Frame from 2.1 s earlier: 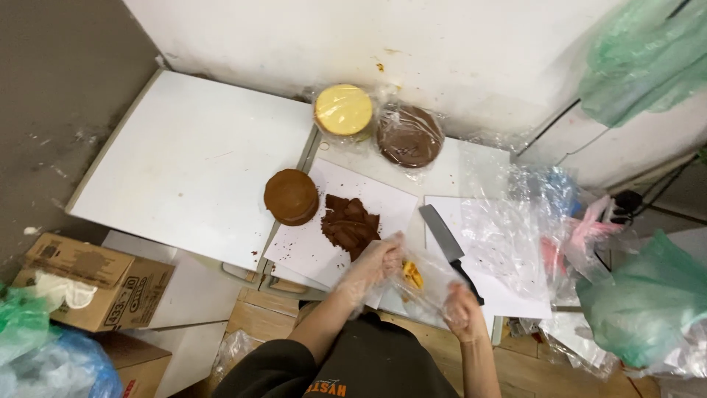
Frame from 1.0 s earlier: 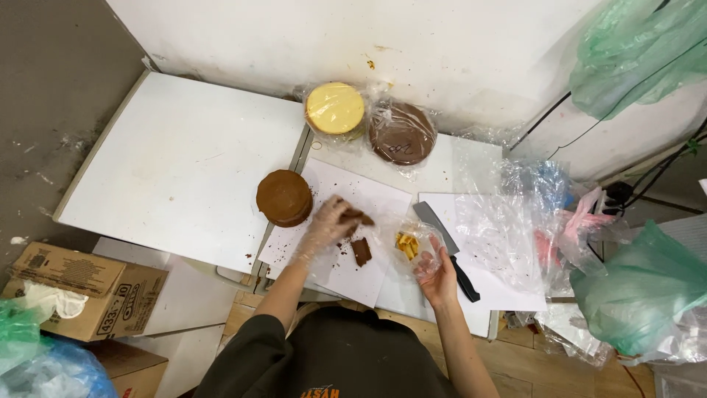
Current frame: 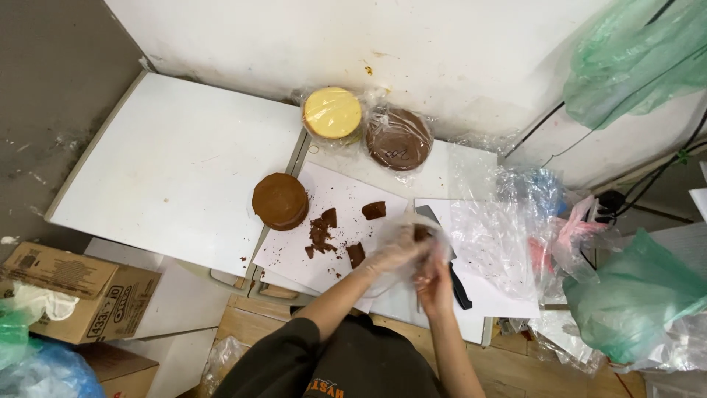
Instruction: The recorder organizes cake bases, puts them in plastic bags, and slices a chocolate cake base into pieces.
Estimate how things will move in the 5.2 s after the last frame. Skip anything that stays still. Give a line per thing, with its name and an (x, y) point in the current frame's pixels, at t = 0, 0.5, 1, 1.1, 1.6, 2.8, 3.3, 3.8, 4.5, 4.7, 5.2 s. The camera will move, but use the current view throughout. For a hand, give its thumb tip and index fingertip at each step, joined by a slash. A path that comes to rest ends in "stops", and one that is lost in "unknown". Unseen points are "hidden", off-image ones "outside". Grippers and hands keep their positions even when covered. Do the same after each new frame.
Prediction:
clear plastic bag with cake scraps: (418, 245) (425, 244) (421, 246) (421, 248) (419, 247) (438, 257) (443, 266) (431, 269) (394, 254) (408, 277) (364, 328)
pile of chocolate cake trimmings: (421, 235) (426, 243) (422, 245) (422, 246) (419, 245) (438, 256) (441, 268) (402, 280) (386, 248) (405, 282) (367, 326)
left hand: (430, 232)/(430, 241) (381, 245)/(374, 219) (372, 242)/(347, 197) (374, 237)/(355, 200) (368, 232)/(365, 227) (431, 241)/(427, 229) (436, 258)/(433, 255) (423, 240)/(431, 223) (385, 217)/(377, 203) (416, 261)/(416, 240) (454, 245)/(475, 248)
right hand: (433, 257)/(432, 249) (456, 257)/(457, 242) (456, 256)/(449, 243) (455, 258)/(448, 245) (452, 256)/(444, 244) (463, 267)/(472, 243) (471, 264)/(488, 234) (481, 296)/(505, 251) (456, 282)/(446, 257) (452, 279)/(457, 241) (369, 287)/(370, 293)

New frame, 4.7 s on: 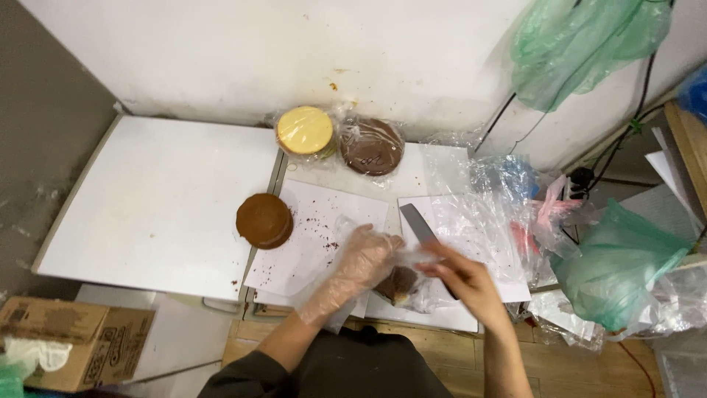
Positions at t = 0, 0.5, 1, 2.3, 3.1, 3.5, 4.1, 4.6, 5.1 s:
clear plastic bag with cake scraps: (398, 279) (363, 334) (383, 330) (208, 313) (216, 300) (265, 282) (364, 333) outside outside
pile of chocolate cake trimmings: (394, 284) (365, 332) (385, 332) (210, 314) (217, 302) (266, 279) (367, 331) outside outside
small rubber band: (292, 167) (292, 167) (292, 167) hidden hidden (276, 223) (399, 275) (404, 318) (410, 361)
left hand: (403, 262)/(402, 242) (430, 240)/(447, 240) (374, 274)/(374, 275) (161, 291)/(188, 296) (178, 261)/(203, 260) (256, 218)/(270, 206) (379, 298)/(384, 303) (403, 397)/(432, 370) (375, 383)/(370, 379)
right hand: (439, 275)/(440, 239) (365, 295)/(367, 301) (374, 305)/(368, 298) (299, 177)/(304, 176) (299, 167)/(300, 168) (285, 221)/(281, 221) (402, 296)/(408, 270) (390, 397)/(407, 346) (416, 386)/(411, 368)

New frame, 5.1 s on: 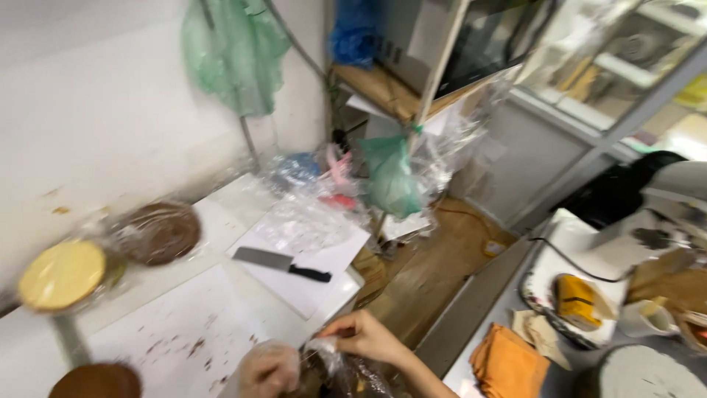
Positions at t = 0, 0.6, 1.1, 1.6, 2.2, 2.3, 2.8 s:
clear plastic bag with cake scraps: (337, 374) (343, 334) (315, 302) (307, 375) (292, 323) (267, 262) (244, 174)
pile of chocolate cake trimmings: (340, 380) (342, 339) (316, 301) (305, 382) (292, 323) (269, 266) (243, 172)
small rubber band: (314, 337) (324, 301) hidden hidden hidden hidden hidden
left hand: (300, 380)/(298, 382) (314, 307)/(313, 281) (287, 301)/(273, 276) (279, 327)/(286, 302) (220, 325)/(220, 325) (187, 323)/(184, 318) (37, 397)/outside
right hand: (330, 348)/(319, 340) (326, 301)/(331, 292) (302, 327)/(302, 310) (316, 336)/(306, 322) (280, 310)/(273, 294) (261, 255)/(259, 235) (252, 305)/(256, 281)

